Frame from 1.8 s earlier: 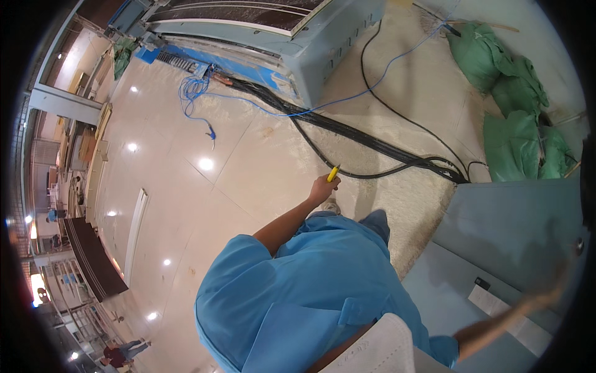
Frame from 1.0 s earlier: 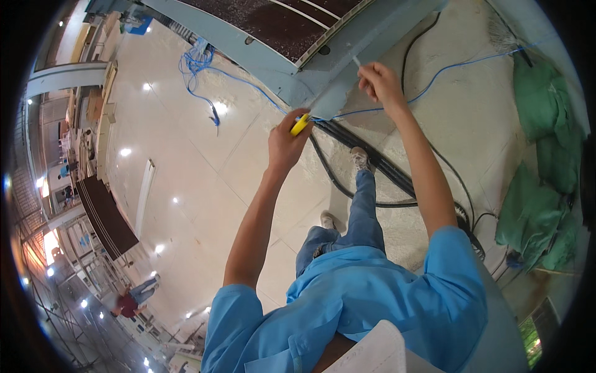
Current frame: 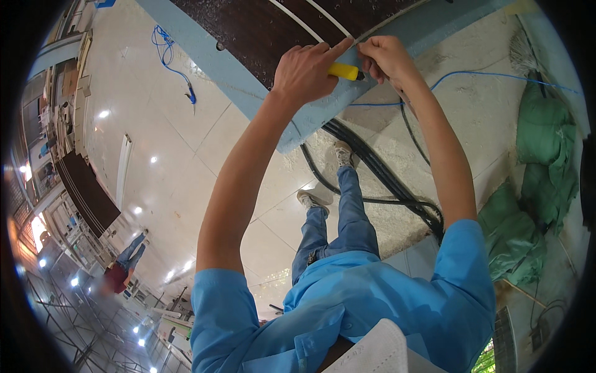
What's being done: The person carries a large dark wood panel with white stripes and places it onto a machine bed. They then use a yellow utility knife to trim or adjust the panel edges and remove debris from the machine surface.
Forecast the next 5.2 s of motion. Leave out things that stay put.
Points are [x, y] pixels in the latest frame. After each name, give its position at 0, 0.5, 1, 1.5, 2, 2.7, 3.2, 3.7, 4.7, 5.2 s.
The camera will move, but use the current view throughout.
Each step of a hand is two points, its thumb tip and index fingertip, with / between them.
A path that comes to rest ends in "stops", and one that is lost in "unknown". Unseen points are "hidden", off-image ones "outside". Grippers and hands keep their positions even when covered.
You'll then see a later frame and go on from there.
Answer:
yellow utility knife: [339, 70] [337, 65] [347, 72] [324, 43] [310, 21] [322, 12] hidden hidden [338, 89] [313, 61]
thin silver metal strip: [359, 45] [361, 47] [368, 56] [359, 47] [348, 35] [356, 38] [355, 39] [352, 37] [359, 75] [343, 53]
left hand: [325, 74]/[349, 42] [323, 71]/[347, 39] [335, 75]/[353, 39] [319, 53]/[336, 31] [316, 28]/[314, 12] [338, 16]/[309, 2] [336, 15]/outside [334, 14]/outside [331, 93]/[336, 53] [312, 71]/[311, 47]
right hand: [359, 45]/[361, 57] [361, 46]/[364, 60] [373, 61]/[377, 76] [363, 52]/[369, 67] [349, 37]/[356, 53] [359, 42]/[360, 50] [357, 43]/[361, 55] [353, 39]/[357, 51] [367, 85]/[368, 91] [346, 58]/[348, 70]

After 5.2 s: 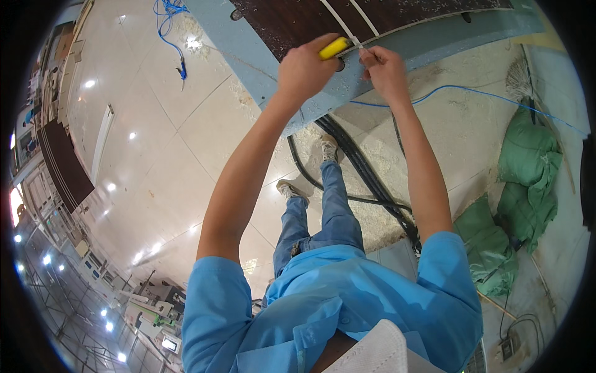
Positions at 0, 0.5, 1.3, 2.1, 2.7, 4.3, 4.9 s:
yellow utility knife: [332, 49] [319, 53] [348, 62] [342, 53] [271, 177] [165, 175] [194, 210]
thin silver metal strip: [361, 48] [362, 51] [361, 46] [360, 45] [382, 174] [222, 231] [228, 253]
left hand: [330, 59]/[333, 36] [323, 62]/[325, 38] [332, 64]/[349, 38] [332, 59]/[348, 30] [277, 184]/[280, 174] [169, 180]/[167, 182] [192, 215]/[193, 211]
right hand: [363, 54]/[362, 65] [364, 57]/[364, 72] [361, 45]/[360, 58] [361, 45]/[360, 57] [380, 154]/[377, 158] [216, 229]/[219, 226] [224, 253]/[222, 251]

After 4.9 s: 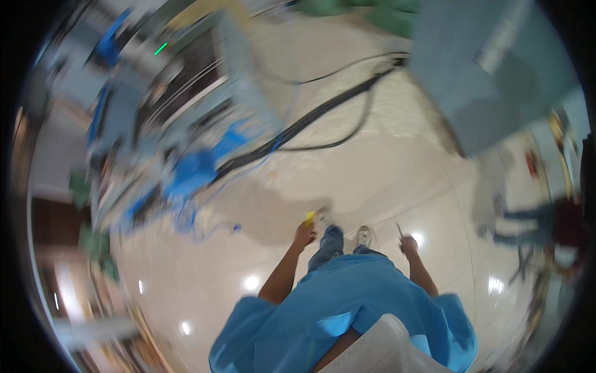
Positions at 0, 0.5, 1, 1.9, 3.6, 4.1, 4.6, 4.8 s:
yellow utility knife: [309, 219] [293, 264] [284, 274] [275, 270] [277, 259] [279, 243] [283, 226] [281, 210]
thin silver metal strip: [400, 232] [393, 240] [349, 229] [354, 241] [353, 215] [355, 201] [353, 199] [350, 188]
left hand: [312, 223]/[313, 225] [298, 268]/[299, 270] [289, 280]/[288, 280] [284, 273]/[282, 278] [285, 260]/[285, 266] [287, 246]/[287, 249] [290, 229]/[289, 231] [286, 211]/[283, 214]
right hand: [399, 238]/[399, 242] [393, 246]/[393, 248] [352, 236]/[354, 234] [360, 247]/[360, 244] [352, 217]/[350, 215] [361, 206]/[361, 205] [358, 201]/[359, 202] [354, 189]/[356, 190]

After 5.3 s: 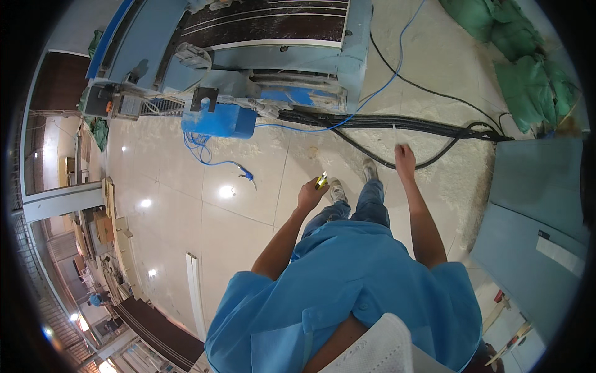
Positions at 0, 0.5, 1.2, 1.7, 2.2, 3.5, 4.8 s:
yellow utility knife: [321, 181] [327, 187] [356, 191] [367, 202] [364, 197] [377, 64] [366, 43]
thin silver metal strip: [396, 136] [321, 32] hidden hidden [364, 20] [381, 48] [383, 55]
left hand: [328, 186]/[321, 184] [335, 184]/[330, 188] [362, 189]/[355, 191] [367, 204]/[364, 204] [368, 196]/[363, 196] [373, 66]/[376, 47] [377, 53]/[361, 43]
right hand: [396, 146]/[397, 149] [331, 34]/[332, 32] [354, 21]/[358, 19] [356, 19]/[359, 17] [365, 23]/[370, 20] [385, 49]/[388, 54] [389, 56]/[392, 62]

